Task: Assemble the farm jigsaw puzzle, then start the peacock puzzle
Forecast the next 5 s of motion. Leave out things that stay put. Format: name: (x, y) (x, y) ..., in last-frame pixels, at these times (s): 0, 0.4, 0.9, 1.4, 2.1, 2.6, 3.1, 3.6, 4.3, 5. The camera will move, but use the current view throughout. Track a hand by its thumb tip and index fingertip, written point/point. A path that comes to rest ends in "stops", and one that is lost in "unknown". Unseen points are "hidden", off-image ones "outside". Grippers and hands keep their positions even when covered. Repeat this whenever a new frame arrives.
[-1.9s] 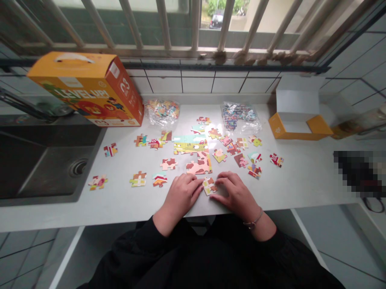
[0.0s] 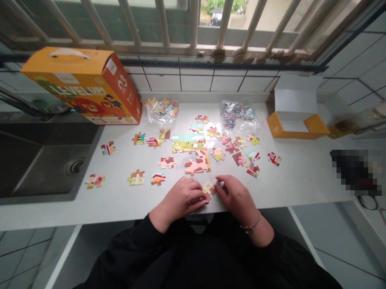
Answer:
brown and green fence puzzle piece: (209, 190) (207, 190) (207, 188) (206, 188) (202, 181) (202, 180) (204, 182) (204, 182) (201, 181) (194, 182)
left hand: (207, 201)/(206, 199) (205, 194)/(203, 194) (205, 194)/(204, 184) (208, 197)/(203, 184) (201, 184)/(193, 184) (198, 181)/(193, 187) (204, 192)/(197, 181) (200, 192)/(194, 183) (196, 189)/(192, 184) (189, 189)/(186, 185)
right hand: (218, 186)/(215, 180) (210, 201)/(209, 184) (214, 195)/(211, 180) (215, 194)/(212, 181) (206, 191)/(207, 173) (207, 187)/(205, 175) (211, 188)/(208, 175) (212, 188)/(211, 175) (208, 188)/(207, 179) (203, 187)/(200, 185)

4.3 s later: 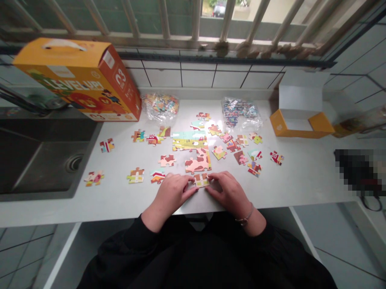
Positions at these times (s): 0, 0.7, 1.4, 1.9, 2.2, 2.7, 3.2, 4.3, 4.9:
brown and green fence puzzle piece: (201, 180) (194, 180) (192, 178) (192, 178) (192, 178) (191, 180) (193, 178) hidden hidden
left hand: (197, 187)/(192, 183) (189, 187)/(186, 183) (186, 185)/(185, 180) (188, 185)/(187, 176) (190, 185)/(190, 175) (190, 185)/(191, 173) (189, 185)/(190, 173) (200, 187)/(199, 182) (194, 184)/(197, 179)
right hand: (208, 187)/(208, 178) (203, 186)/(200, 184) (198, 187)/(192, 177) (198, 186)/(193, 177) (198, 187)/(193, 177) (200, 192)/(194, 187) (228, 174)/(225, 170) (230, 145)/(233, 138) (218, 168)/(219, 158)

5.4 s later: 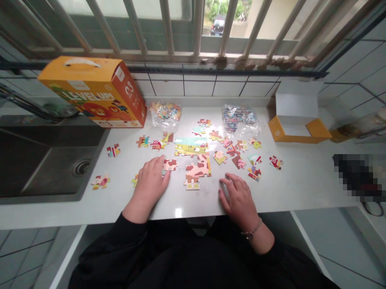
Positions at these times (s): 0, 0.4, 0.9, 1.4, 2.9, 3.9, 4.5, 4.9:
pink cow-spotted puzzle piece: (171, 165) (171, 164) (195, 172) (207, 182) (192, 160) (191, 160) (189, 162) (190, 158)
left hand: (168, 170)/(166, 158) (172, 166)/(166, 162) (202, 178)/(191, 162) (204, 180)/(197, 180) (191, 164)/(189, 153) (190, 164)/(189, 156) (191, 168)/(188, 159) (188, 159)/(179, 159)
right hand: (221, 191)/(221, 181) (222, 190)/(221, 181) (217, 195)/(216, 187) (213, 184)/(212, 181) (201, 159)/(199, 158) (201, 161)/(199, 163) (200, 163)/(196, 167) (200, 162)/(197, 162)

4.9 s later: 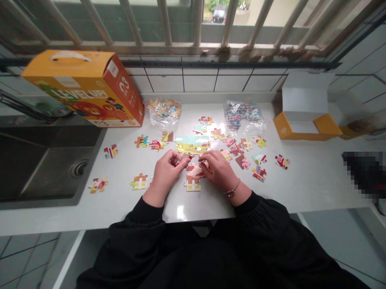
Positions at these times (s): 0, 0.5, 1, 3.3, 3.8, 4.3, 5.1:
left hand: (189, 160)/(180, 160) (190, 159)/(180, 159) (191, 159)/(185, 161) (199, 184)/(201, 175) unknown
right hand: (203, 163)/(199, 163) (197, 165)/(198, 161) (192, 170)/(196, 164) unknown

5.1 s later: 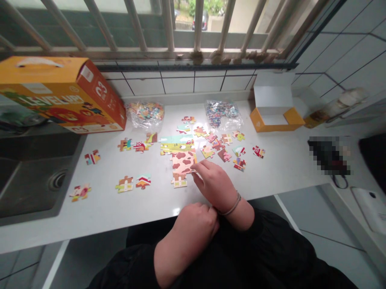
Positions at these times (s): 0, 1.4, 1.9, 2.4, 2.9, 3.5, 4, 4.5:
right hand: (195, 174)/(191, 173) (225, 175)/(222, 173) (225, 163)/(232, 155) (225, 165)/(228, 158) (227, 166)/(228, 158) (226, 166)/(228, 157) (232, 144)/(228, 137) (230, 143)/(228, 136)

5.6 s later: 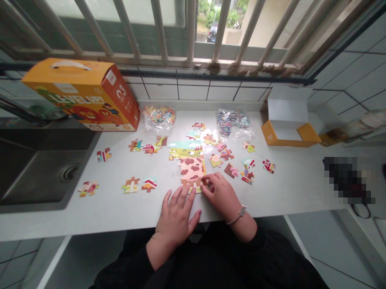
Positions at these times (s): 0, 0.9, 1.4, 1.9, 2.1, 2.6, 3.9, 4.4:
lime green puzzle piece: (249, 147) (249, 147) (248, 149) (192, 194) (182, 189) (176, 181) hidden hidden
left hand: (197, 208)/(197, 190) (197, 208)/(196, 189) (197, 208)/(195, 191) (189, 200)/(187, 193) (180, 188)/(178, 184) (176, 174)/(182, 167) (177, 172)/(177, 171) (179, 179)/(182, 178)
right hand: (204, 185)/(202, 181) (250, 152)/(255, 143) (245, 153)/(251, 138) (196, 201)/(198, 181) (197, 200)/(198, 182) (209, 191)/(207, 181) (209, 190)/(206, 183) (209, 190)/(206, 185)

